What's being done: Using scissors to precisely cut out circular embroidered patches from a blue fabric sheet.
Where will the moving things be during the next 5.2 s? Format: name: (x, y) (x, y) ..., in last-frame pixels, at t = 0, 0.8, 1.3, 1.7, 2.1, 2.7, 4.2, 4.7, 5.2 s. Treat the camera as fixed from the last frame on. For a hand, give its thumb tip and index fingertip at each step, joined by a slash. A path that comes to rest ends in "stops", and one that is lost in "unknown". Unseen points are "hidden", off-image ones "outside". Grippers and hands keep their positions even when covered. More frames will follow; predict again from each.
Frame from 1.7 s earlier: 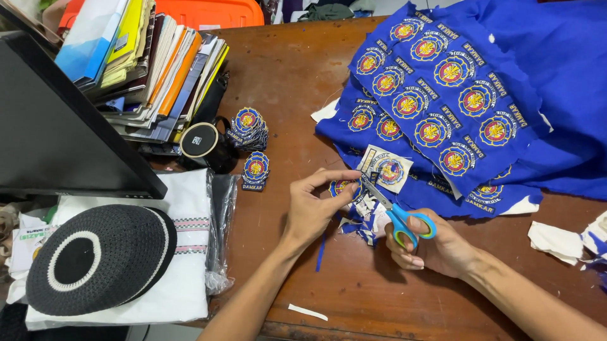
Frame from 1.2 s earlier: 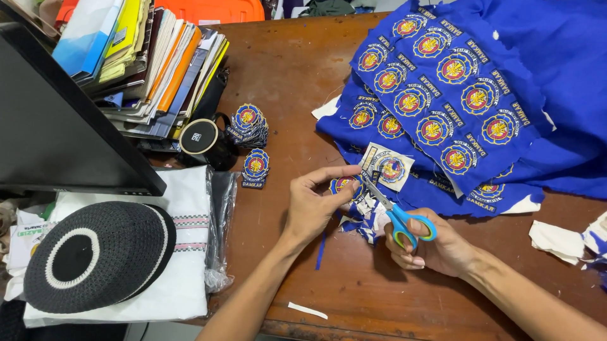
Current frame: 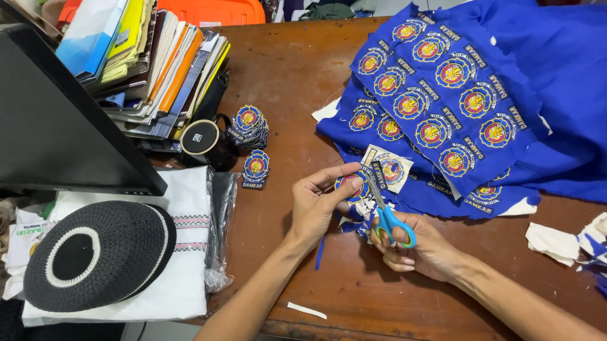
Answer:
blue-handled scissors: (384, 212) (423, 185) (413, 192) (411, 192) (411, 191) (398, 213) (402, 220) (422, 182) (442, 173)
round embroidered DAMKAR patch: (353, 187) (371, 198) (384, 197) (381, 204) (381, 204) (353, 190) (350, 194) (385, 196) (397, 183)
left hand: (359, 182)/(358, 166) (383, 197)/(377, 179) (387, 200)/(391, 193) (386, 199)/(389, 201) (383, 201)/(383, 200) (358, 183)/(355, 178) (354, 188)/(356, 186) (373, 199)/(372, 194) (373, 215)/(374, 198)
right hand: (394, 231)/(383, 240) (403, 201)/(428, 216) (405, 213)/(424, 220) (405, 215)/(421, 220) (400, 211)/(420, 220) (403, 228)/(411, 251) (408, 240)/(425, 253) (409, 199)/(436, 214) (423, 184)/(447, 206)

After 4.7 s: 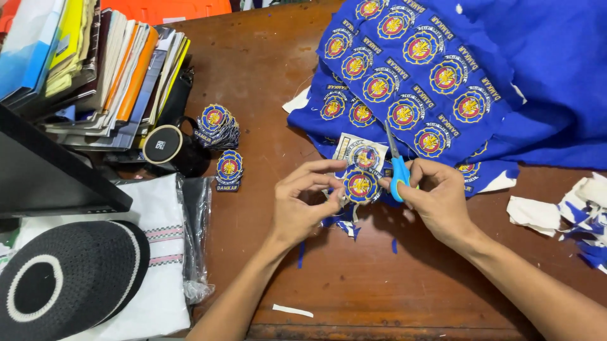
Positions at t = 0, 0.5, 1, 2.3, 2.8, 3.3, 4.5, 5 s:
blue-handled scissors: (397, 166) (417, 154) (396, 162) (392, 164) (389, 191) (381, 197) (366, 205) (366, 205)
round embroidered DAMKAR patch: (359, 185) (373, 169) (337, 175) (332, 180) (326, 171) (315, 163) (320, 174) (322, 173)
left hand: (346, 190)/(345, 185) (350, 206)/(350, 188) (334, 177)/(332, 169) (323, 177)/(326, 180) (315, 172)/(321, 162) (316, 173)/(311, 160) (334, 178)/(325, 161) (331, 181)/(325, 166)
right hand: (386, 185)/(414, 197) (398, 168)/(424, 188) (381, 186)/(394, 188) (380, 189)/(395, 192) (401, 208)/(411, 200) (380, 222)/(395, 218) (379, 224)/(378, 243) (380, 222)/(378, 244)

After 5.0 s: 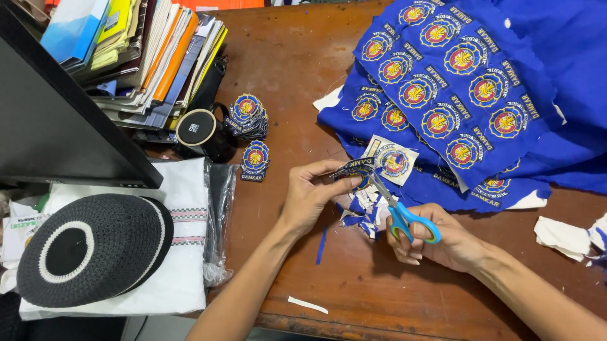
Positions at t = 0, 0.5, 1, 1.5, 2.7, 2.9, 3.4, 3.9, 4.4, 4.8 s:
blue-handled scissors: (396, 209) (394, 207) (392, 207) (390, 206) (415, 183) (410, 186) (413, 184) (414, 188) (392, 205) (393, 203)
round embroidered DAMKAR patch: (353, 173) (354, 172) (356, 174) (358, 175) (390, 193) (389, 193) (389, 195) (374, 187) (366, 179) (367, 178)
left hand: (361, 183)/(356, 167) (368, 180)/(363, 168) (371, 180)/(364, 167) (371, 178)/(363, 167) (394, 193)/(394, 177) (393, 196)/(397, 187) (389, 192)/(389, 188) (370, 175)/(369, 171) (359, 168)/(361, 163) (360, 168)/(364, 165)
right hand: (411, 228)/(404, 250) (405, 225)/(397, 244) (399, 226)/(391, 238) (390, 226)/(384, 231) (406, 204)/(419, 205) (407, 208)/(422, 210) (407, 203)/(419, 204) (404, 210)/(419, 229) (398, 207)/(401, 242) (403, 200)/(402, 239)

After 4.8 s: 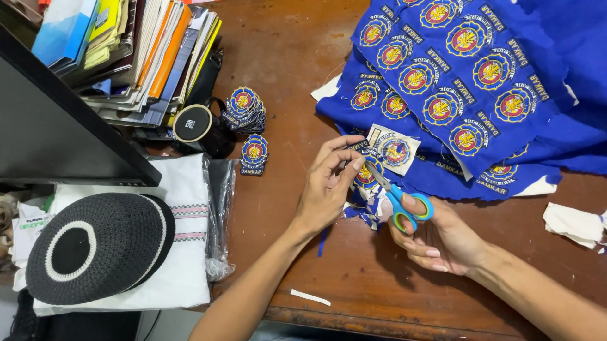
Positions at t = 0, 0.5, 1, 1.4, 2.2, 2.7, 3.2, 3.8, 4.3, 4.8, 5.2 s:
blue-handled scissors: (395, 195) (397, 195) (416, 171) (436, 157) (411, 179) (414, 178) (411, 179) (413, 175) (446, 153) (434, 164) (430, 166)
round embroidered DAMKAR patch: (366, 170) (366, 170) (382, 181) (408, 166) (382, 195) (396, 205) (396, 207) (397, 203) (415, 182) (403, 190) (398, 196)
left hand: (359, 161)/(363, 157) (358, 159)/(361, 157) (374, 171)/(379, 167) (369, 174)/(371, 185) (383, 189)/(371, 159) (381, 191)/(389, 186) (382, 193)/(383, 191) (383, 188)/(384, 182) (365, 194)/(368, 181) (385, 196)/(384, 180) (386, 196)/(386, 182)
right hand: (405, 192)/(404, 232) (406, 191)/(408, 231) (399, 192)/(416, 206) (418, 175)/(443, 189) (399, 200)/(418, 207) (406, 202)/(421, 205) (406, 203)/(419, 205) (406, 197)/(419, 201) (424, 171)/(448, 183) (414, 182)/(439, 194) (406, 189)/(435, 197)

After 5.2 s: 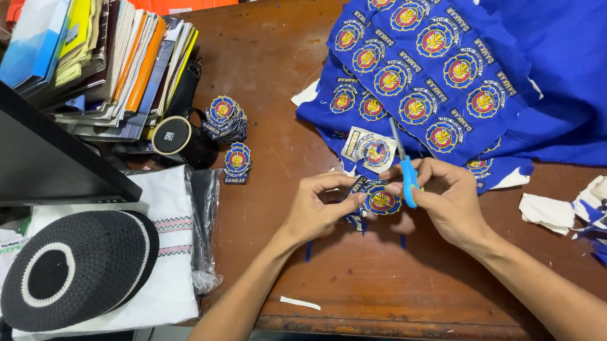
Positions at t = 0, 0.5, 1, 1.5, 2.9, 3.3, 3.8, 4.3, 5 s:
blue-handled scissors: (407, 167) (396, 170) (386, 190) (383, 190) (382, 189) (382, 192) (384, 192) (382, 190) (392, 173)
round embroidered DAMKAR patch: (378, 198) (355, 193) (336, 186) (336, 189) (335, 190) (335, 192) (335, 192) (336, 190) (356, 193)
left hand: (366, 198)/(367, 185) (349, 177)/(340, 155) (336, 172)/(321, 159) (338, 175)/(324, 162) (336, 173)/(325, 160) (335, 172)/(323, 160) (335, 173)/(320, 160) (340, 172)/(322, 159) (357, 180)/(351, 174)
right hand: (385, 191)/(413, 196) (385, 192)/(409, 194) (392, 201)/(413, 194) (388, 204)/(413, 195) (388, 200)/(411, 194) (387, 204)/(410, 197) (388, 201)/(412, 199) (385, 205)/(410, 202) (385, 199)/(403, 199)

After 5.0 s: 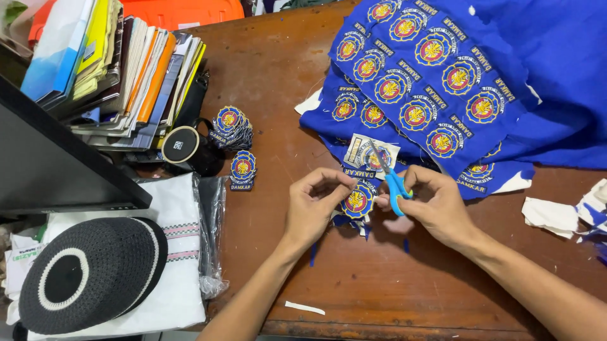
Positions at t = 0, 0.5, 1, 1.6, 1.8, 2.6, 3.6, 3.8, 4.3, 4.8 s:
blue-handled scissors: (392, 178) (385, 186) (389, 181) (388, 181) (390, 179) (394, 177) (394, 206) (395, 209) (395, 212) (395, 215)
round embroidered DAMKAR patch: (357, 198) (371, 208) (370, 211) (363, 209) (365, 207) (365, 205) (347, 205) (347, 207) stops
left hand: (357, 185)/(351, 179) (370, 194)/(374, 189) (369, 189)/(370, 185) (361, 184)/(364, 185) (363, 181)/(367, 183) (363, 181)/(366, 181) (347, 186)/(353, 184) (345, 186)/(354, 189) (351, 192)/(354, 201) (350, 192)/(351, 198)
right hand: (386, 203)/(403, 203) (388, 210)/(408, 205) (387, 208)/(403, 205) (383, 207)/(402, 207) (386, 204)/(404, 203) (384, 198)/(403, 199) (404, 230)/(434, 213) (409, 231)/(436, 214) (414, 231)/(437, 214) (417, 236)/(437, 219)

